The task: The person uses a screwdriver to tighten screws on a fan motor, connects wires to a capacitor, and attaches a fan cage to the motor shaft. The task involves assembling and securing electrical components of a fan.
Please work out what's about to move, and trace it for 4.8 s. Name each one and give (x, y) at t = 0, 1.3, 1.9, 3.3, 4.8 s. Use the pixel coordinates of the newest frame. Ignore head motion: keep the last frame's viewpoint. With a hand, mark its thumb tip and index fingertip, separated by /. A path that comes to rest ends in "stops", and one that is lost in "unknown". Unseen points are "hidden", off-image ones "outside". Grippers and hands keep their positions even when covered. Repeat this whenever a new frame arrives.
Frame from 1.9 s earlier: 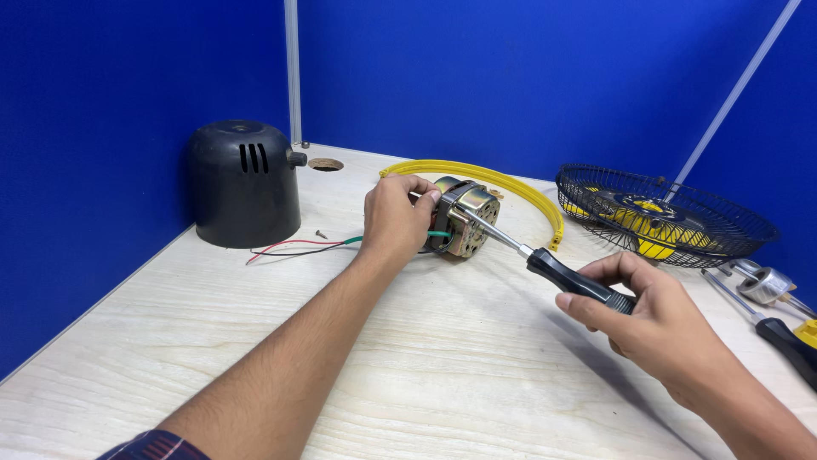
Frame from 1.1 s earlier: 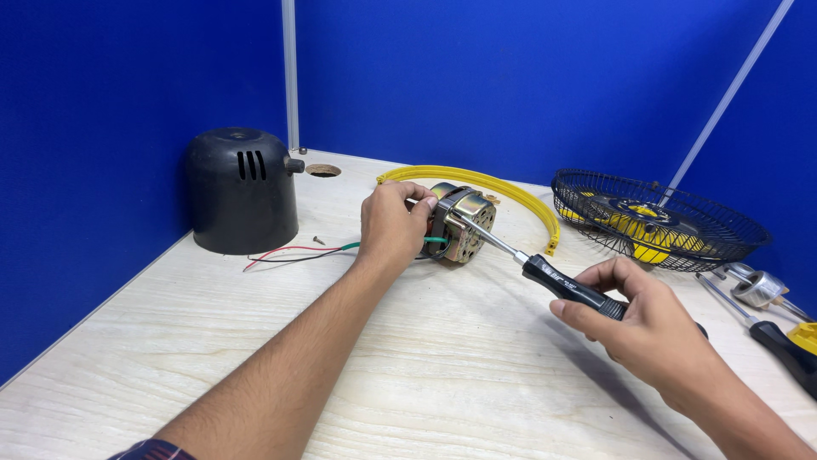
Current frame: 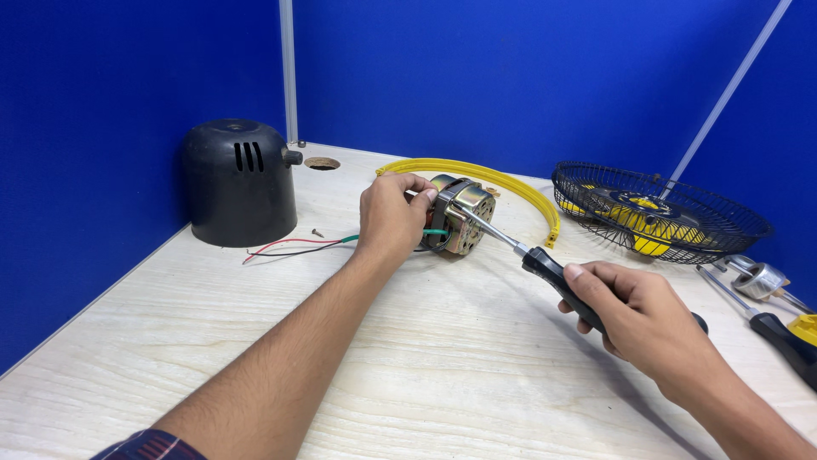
right hand: (566, 275)/(565, 297) (560, 280)/(559, 285) (555, 299)/(570, 289) (566, 295)/(577, 279) (571, 288)/(585, 280)

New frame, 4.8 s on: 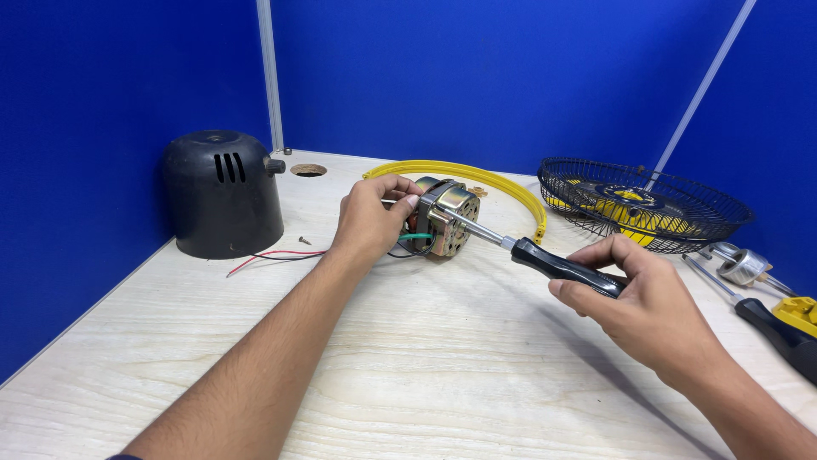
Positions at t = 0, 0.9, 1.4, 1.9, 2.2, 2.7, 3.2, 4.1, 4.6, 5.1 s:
right hand: (556, 283)/(571, 275) (543, 287)/(567, 266) (545, 289)/(566, 267) (543, 295)/(560, 276) (551, 273)/(556, 280) (541, 294)/(562, 277) (546, 286)/(560, 277) (548, 273)/(557, 289) (551, 279)/(552, 283) (550, 279)/(558, 275)

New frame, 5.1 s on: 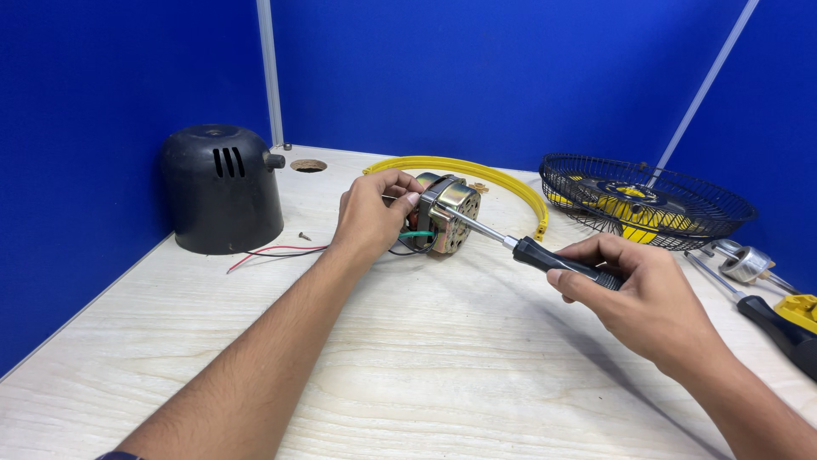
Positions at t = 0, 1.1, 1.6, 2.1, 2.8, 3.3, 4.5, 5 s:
metal fan motor with wires and capacitor: (442, 215) (443, 215) (442, 211) (439, 214) (436, 215) (445, 215) (463, 194) (453, 210)
black-handled screwdriver: (550, 262) (547, 269) (603, 233) (560, 275) (528, 274) stops
left hand: (412, 199)/(420, 197) (411, 200)/(419, 198) (414, 197)/(420, 195) (466, 205)/(421, 204) (455, 265)/(408, 174) (462, 262)/(420, 194) (424, 276)/(408, 278) (437, 297)/(426, 282)
right hand: (551, 275)/(559, 272) (556, 264)/(553, 292) (625, 243)/(612, 250) (564, 291)/(574, 267) (527, 287)/(562, 211) (457, 214)/(493, 198) (450, 230)/(497, 167) (441, 246)/(488, 179)

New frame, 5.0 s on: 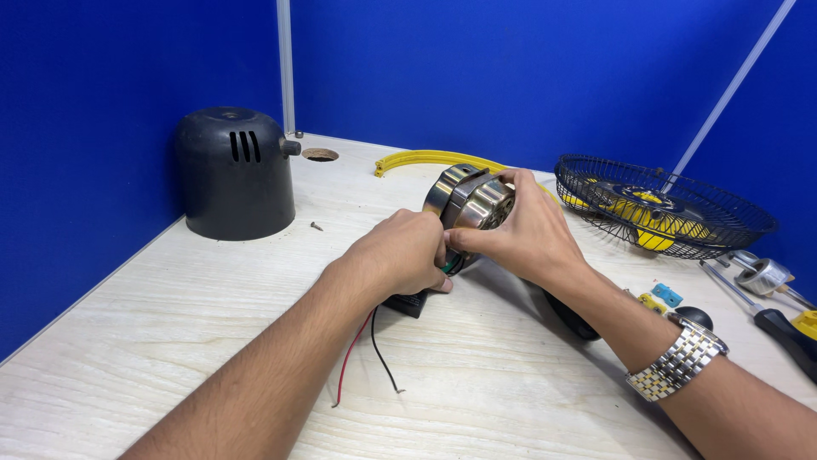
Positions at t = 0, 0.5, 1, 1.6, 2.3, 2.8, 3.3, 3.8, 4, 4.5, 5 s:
small metal nut: (608, 294) (608, 294) (608, 294) (608, 294) (608, 294) (608, 294) (608, 294) (573, 257) (555, 239) (531, 234) hidden
short metal bolt: (630, 296) (630, 296) (630, 296) (630, 296) hidden hidden hidden hidden hidden (530, 254) (479, 207)
left hand: (449, 294)/(437, 278) (453, 296)/(441, 282) (441, 213)/(421, 208) (445, 199)/(432, 199) (429, 185)/(428, 193) (430, 177)/(426, 188) (430, 178)/(427, 187) (446, 176)/(439, 169) (545, 243)/(533, 216) (528, 240)/(524, 238) (417, 183)/(415, 190)
right hand: (455, 243)/(506, 177) (445, 245)/(500, 187) (443, 250)/(495, 182) (628, 277)/(619, 268) (610, 297)/(615, 284) (601, 285)/(603, 272) (601, 280)/(605, 268) (586, 278)/(594, 274) (573, 232)/(567, 230) (541, 227)/(531, 233) (490, 206)/(484, 199)

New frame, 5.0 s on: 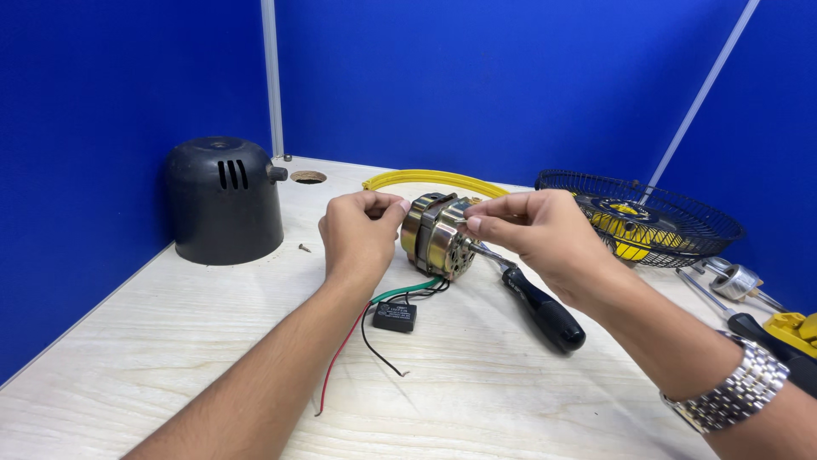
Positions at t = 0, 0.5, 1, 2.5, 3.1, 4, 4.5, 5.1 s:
black-handled screwdriver: (525, 289) (525, 289) (525, 289) (525, 289) (525, 289) (554, 266) (555, 276) (554, 269)
left hand: (404, 205)/(402, 211) (413, 214)/(416, 216) (415, 213)/(417, 218) (423, 225)/(419, 214) (440, 231)/(422, 220) (434, 224)/(417, 214) stops
right hand: (474, 224)/(468, 218) (453, 223)/(459, 215) (439, 224)/(451, 217) (443, 225)/(451, 218) (469, 220)/(458, 213) (568, 278)/(557, 258) (568, 293)/(557, 270) (568, 266)/(562, 258)

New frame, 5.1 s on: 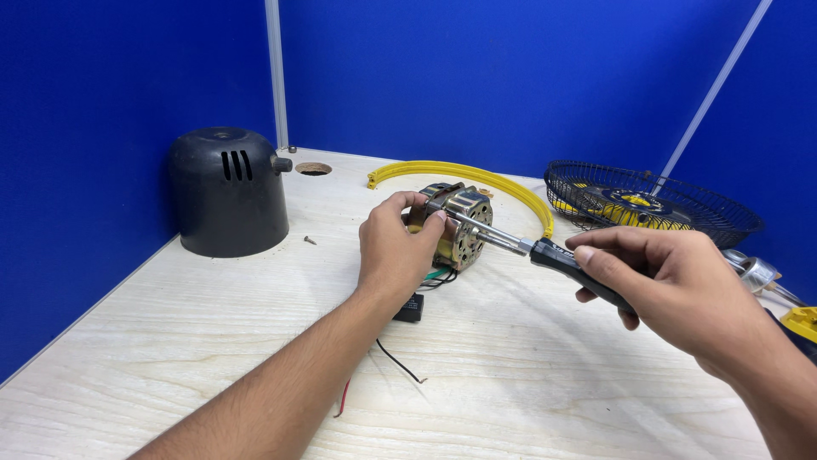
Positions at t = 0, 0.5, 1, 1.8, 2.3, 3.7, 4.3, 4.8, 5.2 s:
left hand: (437, 219)/(424, 210) (422, 201)/(422, 206) stops
right hand: (580, 260)/(574, 251) (588, 289)/(590, 272) (573, 308)/(592, 285) (613, 302)/(619, 292) (630, 278)/(631, 276) (614, 297)/(626, 287) (627, 284)/(633, 295) (627, 287)/(627, 301) (636, 280)/(630, 326)

